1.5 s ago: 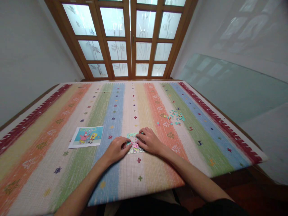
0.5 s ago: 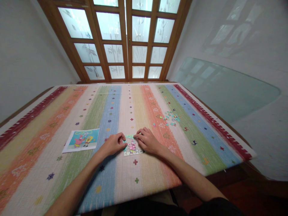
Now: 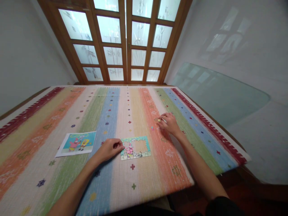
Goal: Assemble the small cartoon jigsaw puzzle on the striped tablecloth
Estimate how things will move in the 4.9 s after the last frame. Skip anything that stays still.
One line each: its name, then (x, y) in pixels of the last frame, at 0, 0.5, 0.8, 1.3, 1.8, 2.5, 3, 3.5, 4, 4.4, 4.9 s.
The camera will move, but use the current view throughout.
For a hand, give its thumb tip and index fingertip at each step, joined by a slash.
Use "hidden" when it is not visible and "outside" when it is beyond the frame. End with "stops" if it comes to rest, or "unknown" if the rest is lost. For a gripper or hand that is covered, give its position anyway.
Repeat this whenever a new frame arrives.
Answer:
small turquoise puzzle piece: (165, 128) (165, 128) (165, 128) (164, 128) (165, 129) (163, 129) (132, 143) (129, 142) stops
left hand: (124, 147)/(121, 150) (124, 146)/(121, 150) (124, 146)/(121, 150) (124, 147)/(121, 150) (124, 147)/(121, 149) (124, 147)/(121, 148) (122, 144)/(122, 144) (124, 145)/(126, 143) (125, 149)/(131, 146) stops
right hand: (160, 120)/(158, 120) (180, 121)/(175, 121) (171, 125)/(169, 125) (164, 129)/(166, 130) (166, 130)/(165, 131) (163, 130)/(163, 130) (135, 142)/(134, 143) (130, 142)/(129, 143) (135, 147)/(130, 146) (134, 148)/(130, 146) (133, 149)/(133, 148)

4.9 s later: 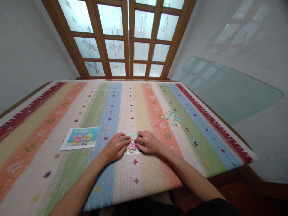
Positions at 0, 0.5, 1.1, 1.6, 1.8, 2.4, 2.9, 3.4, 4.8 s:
small blue and pink puzzle piece: (155, 123) (155, 123) (155, 123) (155, 123) (155, 123) (155, 123) (155, 124) (155, 125) (131, 143)
left hand: (127, 145)/(133, 142) (127, 145)/(134, 142) (125, 144)/(133, 141) (125, 141)/(133, 139) (125, 142)/(133, 140) (125, 141)/(132, 141) (124, 140)/(131, 138) (125, 139)/(130, 134) (126, 141)/(131, 137)
right hand: (135, 145)/(135, 144) (133, 144)/(133, 142) (135, 142)/(133, 141) (137, 141)/(132, 140) (136, 141)/(131, 140) (141, 134)/(139, 135) (156, 127)/(155, 126) (156, 127)/(156, 126) (132, 145)/(132, 143)

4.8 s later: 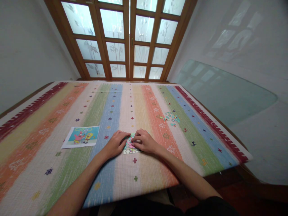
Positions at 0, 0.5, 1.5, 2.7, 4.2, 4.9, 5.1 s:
left hand: (126, 140)/(131, 137) (129, 141)/(131, 137) (131, 143)/(131, 143) (130, 142)/(131, 142) (123, 137)/(127, 135) (123, 136)/(118, 142) (123, 136)/(118, 143)
right hand: (132, 144)/(131, 143) (133, 141)/(131, 142) (152, 122)/(151, 122) (180, 121)/(177, 118) (170, 119)/(168, 118) (173, 120)/(169, 120) (172, 121)/(167, 121)

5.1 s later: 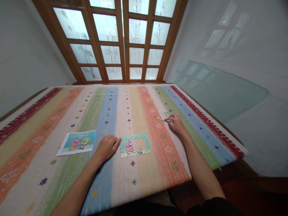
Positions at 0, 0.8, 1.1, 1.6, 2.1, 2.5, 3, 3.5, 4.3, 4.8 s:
small teal puzzle piece: hidden hidden hidden hidden hidden (179, 119) (177, 119) (178, 120) (145, 130) (128, 148)
right hand: (169, 121)/(164, 121) (174, 120)/(170, 117) (177, 121)/(174, 120) (178, 121)/(173, 117) (179, 122)/(174, 118) (180, 122)/(175, 119) (178, 121)/(176, 120) (178, 121)/(177, 121) (146, 130)/(145, 129) (129, 148)/(129, 149)

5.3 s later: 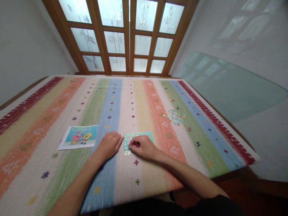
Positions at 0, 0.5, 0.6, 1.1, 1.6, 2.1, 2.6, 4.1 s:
left hand: (122, 138)/(119, 143) (123, 139)/(120, 143) (124, 140)/(119, 144) (124, 140)/(119, 144) (127, 143)/(119, 145) (127, 147)/(118, 146) stops

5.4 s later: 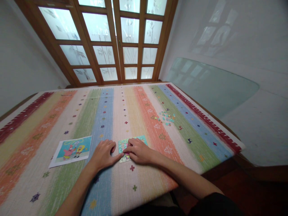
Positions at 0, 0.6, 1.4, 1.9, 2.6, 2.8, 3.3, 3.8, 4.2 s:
left hand: (123, 153)/(112, 154) (123, 153)/(112, 154) (122, 153)/(119, 145) (123, 153)/(119, 144) (122, 153)/(120, 145) (122, 153)/(119, 145) (122, 152)/(120, 145) (119, 147)/(119, 146) (118, 147)/(119, 146)
right hand: (128, 153)/(124, 153) (128, 153)/(124, 154) (127, 153)/(124, 153) (133, 144)/(129, 143) (171, 114)/(167, 113) (169, 117)/(166, 117) (173, 116)/(170, 116) (180, 118)/(177, 118) (174, 121)/(173, 121)

